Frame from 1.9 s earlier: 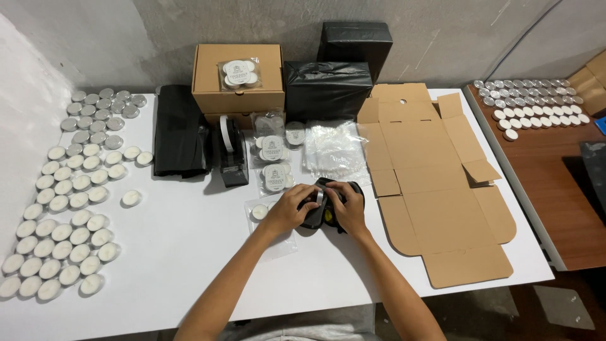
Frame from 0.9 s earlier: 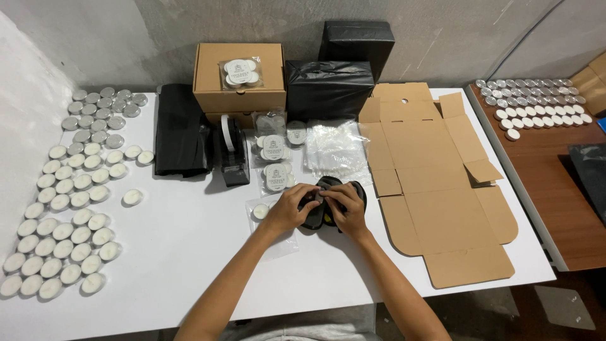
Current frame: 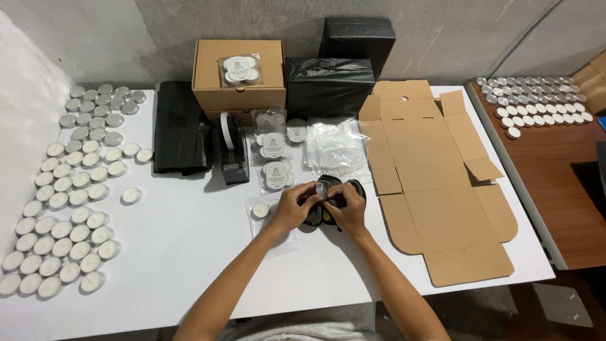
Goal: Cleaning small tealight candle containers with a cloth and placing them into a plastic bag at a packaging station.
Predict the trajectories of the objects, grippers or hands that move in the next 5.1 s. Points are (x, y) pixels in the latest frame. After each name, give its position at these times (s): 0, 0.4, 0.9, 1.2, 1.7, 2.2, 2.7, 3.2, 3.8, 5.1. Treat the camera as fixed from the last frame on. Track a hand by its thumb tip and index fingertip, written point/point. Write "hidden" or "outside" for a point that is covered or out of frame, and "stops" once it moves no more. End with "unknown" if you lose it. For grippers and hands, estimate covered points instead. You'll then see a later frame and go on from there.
right hand: (323, 195)/(330, 197) (323, 193)/(324, 183) (330, 188)/(329, 182) (329, 191)/(326, 187) (318, 201)/(321, 195) (321, 199)/(327, 190) (327, 190)/(324, 189) (333, 187)/(331, 185) (328, 188)/(331, 180) (317, 199)/(316, 198)

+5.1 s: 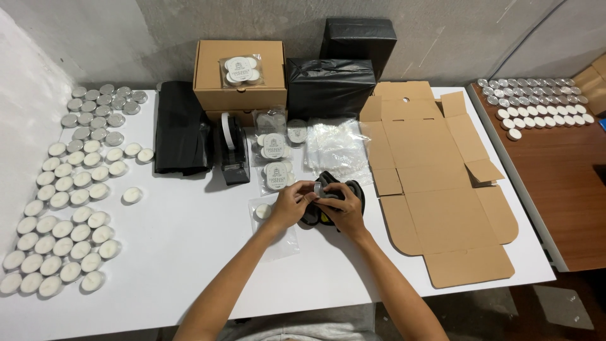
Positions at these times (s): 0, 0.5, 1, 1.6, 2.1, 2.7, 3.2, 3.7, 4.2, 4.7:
right hand: (318, 200)/(317, 199) (327, 194)/(329, 184) (336, 187)/(339, 190) (320, 198)/(317, 196) (325, 194)/(321, 189) (327, 190)/(325, 185) (327, 191)/(321, 187) (320, 196)/(319, 193) (321, 197)/(323, 197) (325, 191)/(327, 189)

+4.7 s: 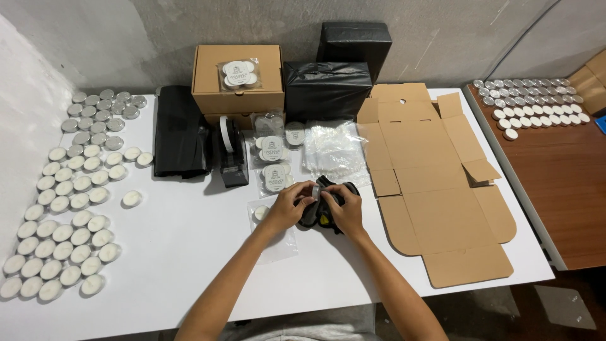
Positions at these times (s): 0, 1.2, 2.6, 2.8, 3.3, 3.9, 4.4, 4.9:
tealight candle in metal cup: (315, 191) (314, 189) (299, 208) (298, 209) (298, 234) (281, 260) (274, 257) (275, 257)
left hand: (316, 196)/(316, 183) (312, 193)/(312, 181) (278, 262)/(269, 248) (269, 256)/(267, 254) (267, 253)/(265, 251) (258, 249)/(261, 246) (264, 253)/(267, 254) (266, 258)/(268, 248)
right hand: (323, 192)/(325, 190) (314, 200)/(316, 198) (301, 217)/(296, 200) (302, 218)/(295, 203) (298, 241)/(291, 229) (277, 267)/(272, 258) (274, 260)/(274, 254) (276, 258)/(276, 251)

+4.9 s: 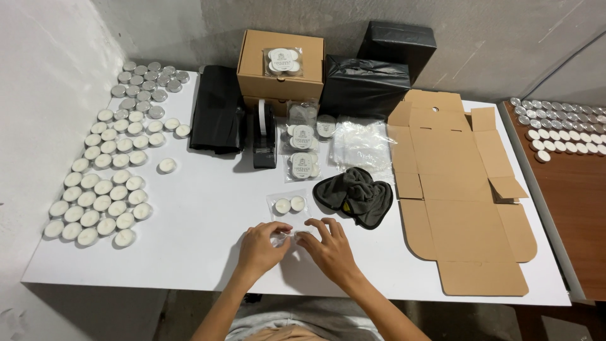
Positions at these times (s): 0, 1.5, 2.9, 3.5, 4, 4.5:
tealight candle in metal cup: (298, 239) (293, 208) (293, 201) stops
tealight candle in metal cup: (167, 165) (167, 165) (268, 163) (350, 185) (340, 184) (344, 188)
clear plastic bag with tealights: (290, 217) (284, 207) (286, 199) stops
left hand: (289, 239)/(291, 230) (278, 240)/(273, 220) (268, 166)/(275, 158) (353, 196)/(351, 175) (345, 192)/(342, 174) (347, 196)/(342, 179)
right hand: (299, 240)/(300, 233) (290, 241)/(290, 211) (345, 195)/(344, 179) (358, 177)/(361, 175) (349, 184)/(354, 174) (350, 183)/(346, 178)

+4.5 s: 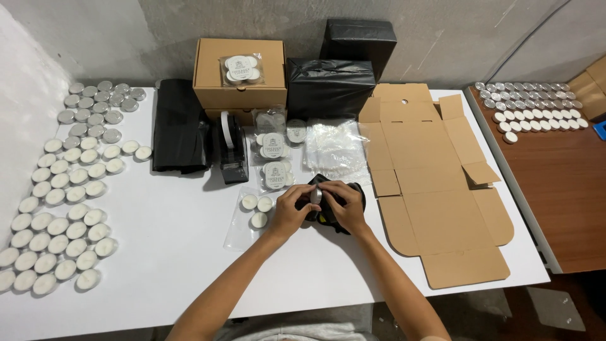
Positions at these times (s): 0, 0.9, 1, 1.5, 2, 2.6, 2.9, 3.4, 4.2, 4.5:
right hand: (323, 190)/(318, 186) (325, 188)/(319, 186) (321, 194)/(317, 184) (322, 198)/(322, 187) (320, 191)/(318, 190) (323, 190)/(316, 188) (324, 191)/(316, 190) (314, 202)/(313, 202) (320, 192)/(320, 189) (321, 190)/(316, 189)

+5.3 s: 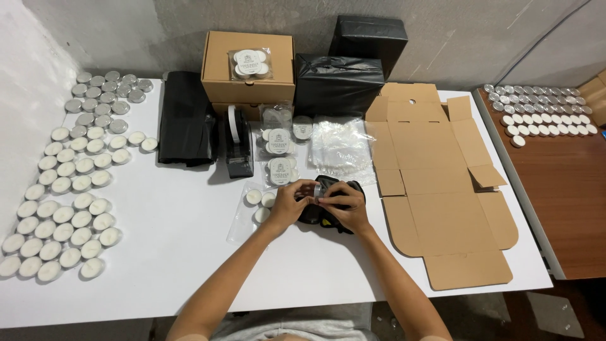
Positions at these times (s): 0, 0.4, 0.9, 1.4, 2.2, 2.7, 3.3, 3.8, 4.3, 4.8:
right hand: (319, 200)/(319, 200) (323, 193)/(325, 187) (330, 185)/(329, 182) (327, 189)/(323, 187) (319, 197)/(318, 196) (323, 187)/(321, 182) (330, 184)/(323, 185) (320, 194)/(321, 193) (330, 187)/(325, 187) (327, 188)/(323, 191)

